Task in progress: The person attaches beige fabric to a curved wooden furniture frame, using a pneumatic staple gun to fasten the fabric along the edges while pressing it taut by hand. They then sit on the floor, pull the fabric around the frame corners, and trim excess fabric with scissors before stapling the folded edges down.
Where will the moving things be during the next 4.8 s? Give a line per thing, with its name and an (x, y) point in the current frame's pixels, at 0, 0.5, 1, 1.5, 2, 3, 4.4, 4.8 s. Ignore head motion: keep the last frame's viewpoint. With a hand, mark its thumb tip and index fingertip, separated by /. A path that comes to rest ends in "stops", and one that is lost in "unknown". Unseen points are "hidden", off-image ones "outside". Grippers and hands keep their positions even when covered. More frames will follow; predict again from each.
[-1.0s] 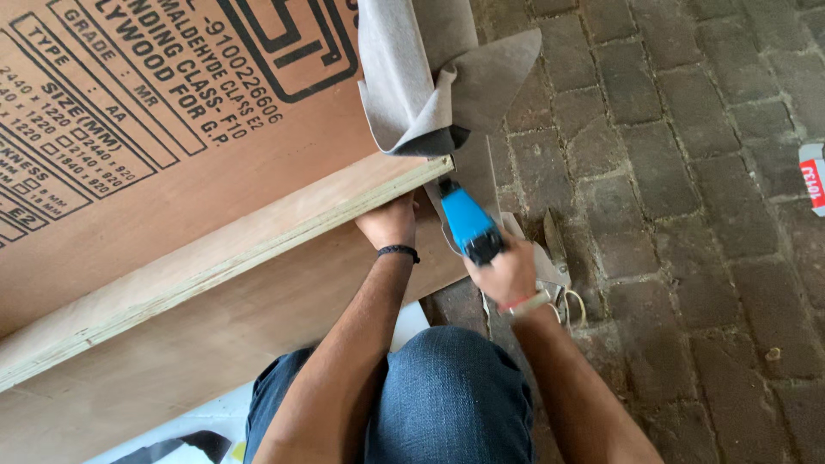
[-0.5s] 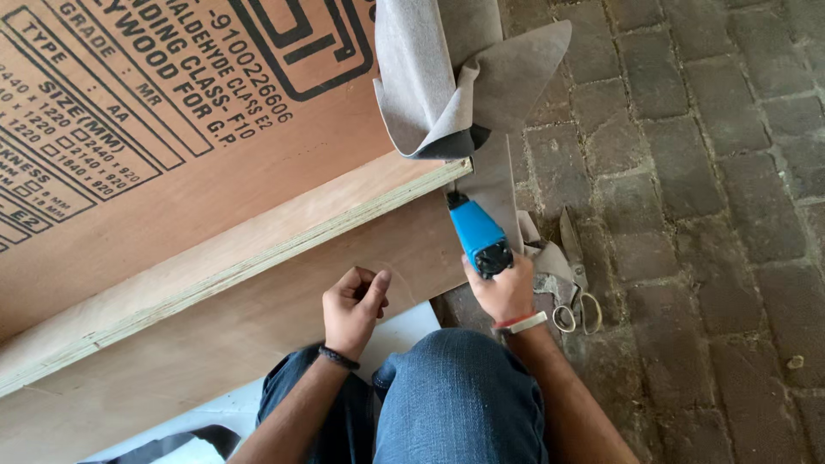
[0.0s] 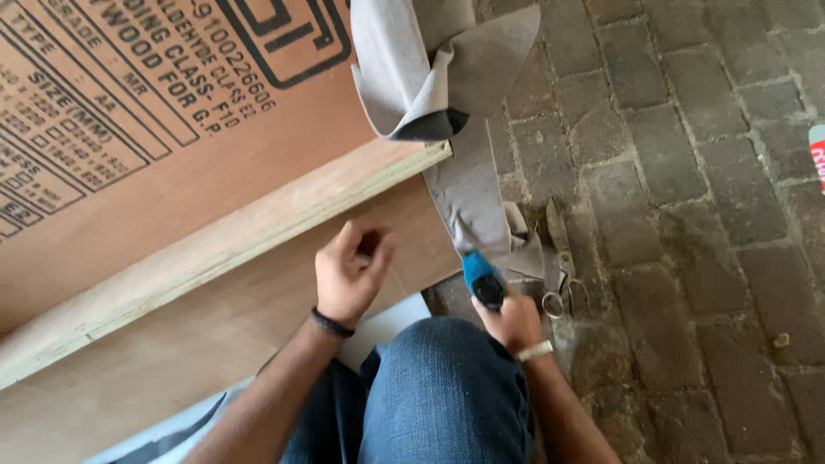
blue pneumatic staple gun: (485, 282) (514, 297) (514, 297) (514, 297) (514, 297) (377, 266) (192, 237) (159, 228)
beige upholstery fabric: (431, 84) (424, 87) (413, 109) (420, 109) (413, 115) (412, 108) (371, 45) (362, 31)
left hand: (394, 239)/(387, 231) (485, 214)/(521, 204) (463, 226)/(433, 205) (401, 216)/(383, 209) (332, 221)/(329, 222) (314, 176)/(318, 167) (349, 152)/(347, 149) (350, 153)/(347, 149)
right hand: (474, 300)/(488, 296) (531, 221)/(523, 203) (464, 156)/(453, 161) (413, 167)/(407, 168) (417, 206)/(418, 207) (421, 211)/(401, 202) (371, 194)/(390, 205) (356, 177)/(375, 188)

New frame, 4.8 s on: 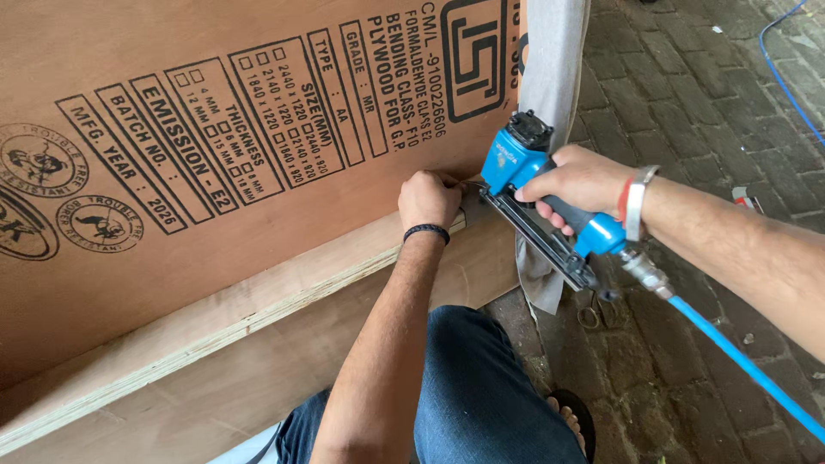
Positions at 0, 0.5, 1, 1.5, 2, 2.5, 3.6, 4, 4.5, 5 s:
blue pneumatic staple gun: (541, 197) (507, 188) (612, 319) (618, 372) (614, 380) stops
beige upholstery fabric: (550, 101) (562, 132) (562, 132) (562, 132) (595, 169) (558, 143) (554, 152) stops
large metal scissors: (594, 299) (594, 299) (594, 299) (594, 299) (582, 281) (598, 289) (493, 230) stops
left hand: (461, 186)/(455, 183) (399, 177)/(402, 169) (412, 187)/(420, 180) (423, 197)/(436, 189) (503, 203)/(494, 199) (510, 176)/(488, 180) (497, 195)/(482, 192) (497, 192)/(483, 191) stops
right hand: (521, 196)/(534, 204) (480, 188)/(489, 193) (585, 335)/(590, 324) (574, 384)/(582, 358) (571, 313)/(589, 288) (564, 322)/(556, 343) (448, 235)/(434, 267) (443, 237)/(432, 271) (448, 231)/(437, 260) (451, 229)/(437, 259)

